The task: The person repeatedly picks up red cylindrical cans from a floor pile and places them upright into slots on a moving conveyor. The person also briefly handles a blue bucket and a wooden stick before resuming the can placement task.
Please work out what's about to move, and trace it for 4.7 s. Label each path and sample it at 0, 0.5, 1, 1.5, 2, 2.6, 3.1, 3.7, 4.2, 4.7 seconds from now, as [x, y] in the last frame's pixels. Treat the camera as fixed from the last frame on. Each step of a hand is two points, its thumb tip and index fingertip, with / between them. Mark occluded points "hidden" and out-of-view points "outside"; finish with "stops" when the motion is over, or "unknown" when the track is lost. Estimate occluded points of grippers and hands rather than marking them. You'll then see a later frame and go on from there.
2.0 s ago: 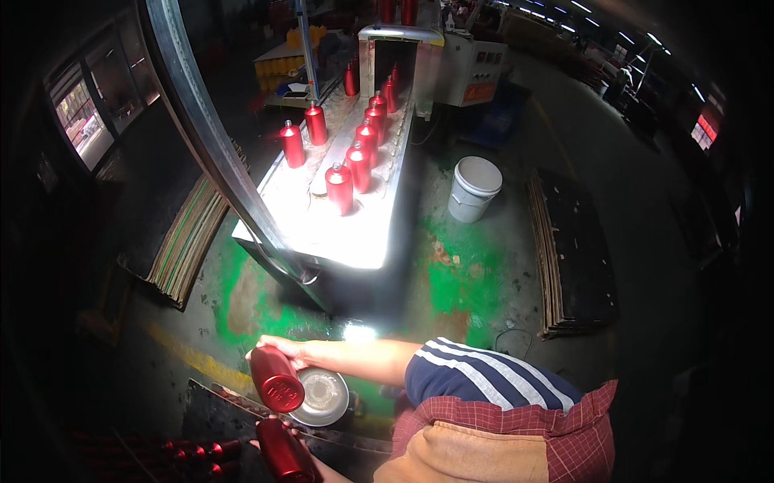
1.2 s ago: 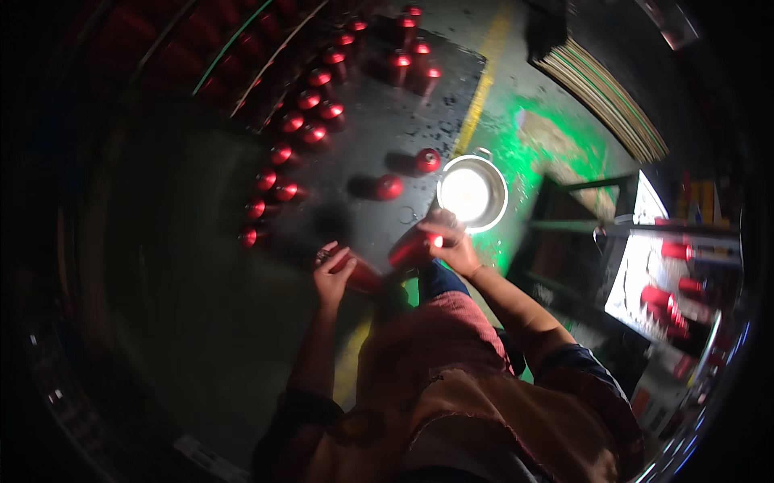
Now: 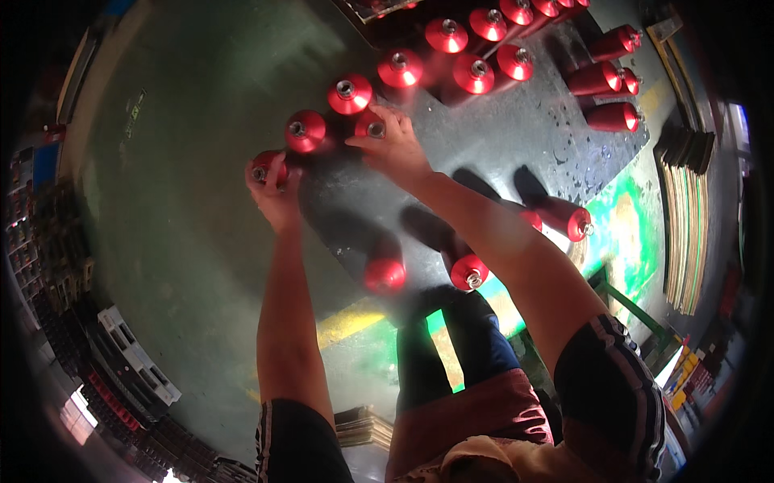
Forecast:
red metal can: [269, 173] [285, 243] [514, 300] [587, 288] [533, 332] [484, 288] [411, 297] stops
red metal can: [373, 128] [531, 215] [601, 329] [620, 331] [597, 340] [545, 254] [520, 258] stops
red metal can: [306, 130] [306, 130] [306, 130] [306, 130] [306, 130] [306, 130] [306, 130] [306, 130] [294, 128] [303, 160]
red metal can: [514, 62] [514, 62] [514, 62] [514, 62] [514, 62] [514, 62] [514, 62] [514, 62] [502, 58] [580, 128]
left hand: [297, 173]/[279, 154] [241, 269]/[221, 236] [530, 240]/[536, 256] [601, 255]/[604, 280] [554, 288]/[552, 293] [499, 301]/[508, 294] [432, 307]/[438, 298] [356, 255]/[338, 234] [315, 128]/[300, 112] [281, 163]/[260, 149]
right hand: [369, 163]/[350, 143] [554, 237]/[564, 199] [599, 325]/[593, 308] [624, 304]/[622, 304] [615, 321]/[606, 306] [524, 269]/[534, 252] [504, 279]/[508, 259] [536, 178]/[542, 145] [484, 76]/[482, 54] [592, 148]/[601, 127]

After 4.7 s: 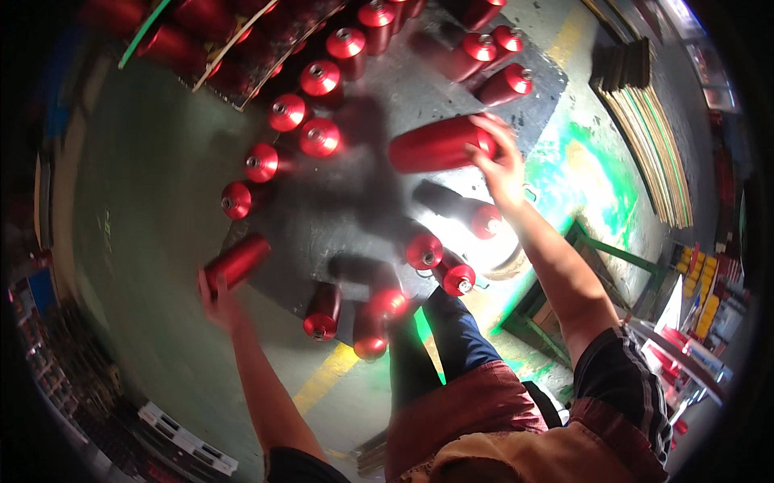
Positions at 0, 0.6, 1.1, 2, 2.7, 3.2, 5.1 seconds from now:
red metal can: [236, 263] [442, 311] [606, 268] [631, 373] [669, 392] [682, 314] hidden
red metal can: [441, 145] [578, 293] [623, 308] [567, 422] [543, 449] [627, 434] [642, 359]
left hand: [218, 276]/[203, 268] [458, 269]/[489, 257] [629, 265]/[627, 263] [659, 357]/[652, 355] [688, 384]/[688, 379] [677, 324]/[684, 317] [657, 376]/[662, 371]
right hand: [469, 154]/[474, 126] [610, 300]/[597, 279] [655, 331]/[661, 317] [576, 443]/[583, 439] [554, 459]/[560, 452] [633, 446]/[633, 442] [650, 383]/[650, 385]

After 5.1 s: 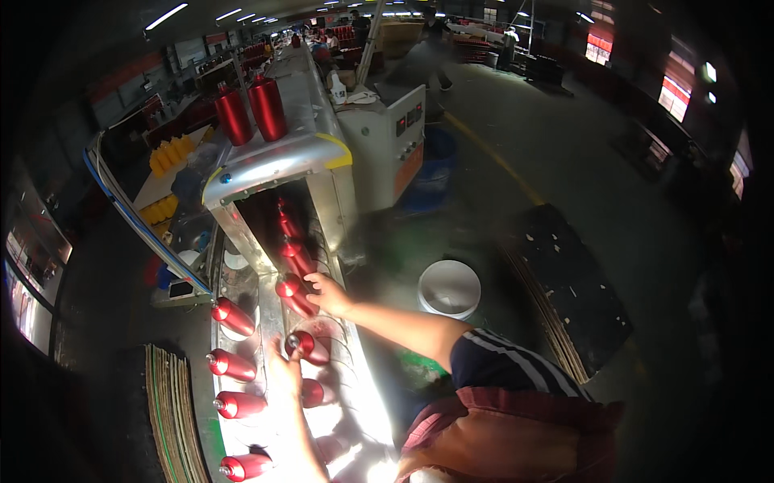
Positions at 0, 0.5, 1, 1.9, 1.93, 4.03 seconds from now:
red metal can: [298, 297] [297, 324] [297, 324] hidden hidden hidden
left hand: [296, 349]/[277, 337] [381, 451]/[373, 444] outside outside outside unknown
right hand: [307, 299]/[305, 279] [429, 353]/[420, 346] [478, 431]/[468, 431] outside outside outside

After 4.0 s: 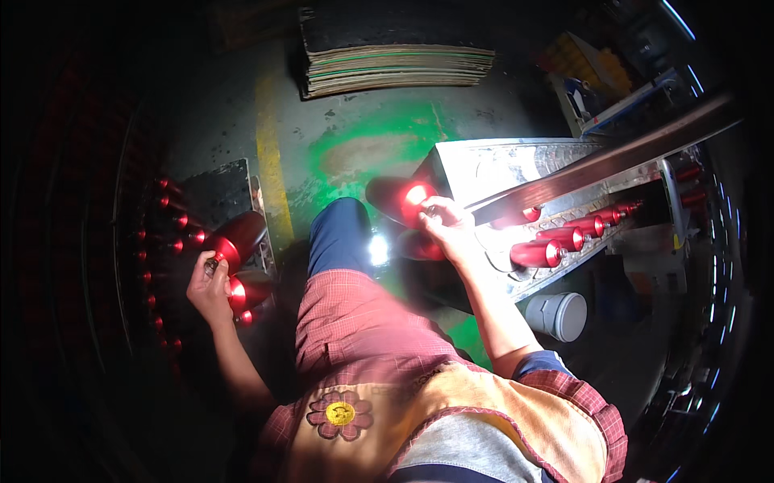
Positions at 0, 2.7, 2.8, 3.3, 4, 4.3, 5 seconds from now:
red metal can: [247, 292] outside outside [511, 6] [517, 5] stops
red metal can: [422, 245] [435, 11] [454, 15] [513, 8] [544, 38] [526, 40] [526, 40]
red metal can: [236, 240] outside outside [530, 14] [524, 16] [524, 16] hidden
red metal can: [408, 199] [456, 15] [474, 24] [528, 26] stops
left hand: [223, 273]/[214, 263] outside outside [535, 8]/[541, 11] outside outside [469, 19]/[473, 19]
right hand: [423, 225]/[422, 211] [445, 11]/[453, 12] [467, 17]/[474, 20] [526, 16]/[533, 18] [565, 45]/[571, 49] [558, 67]/[567, 70] [437, 146]/[444, 149]

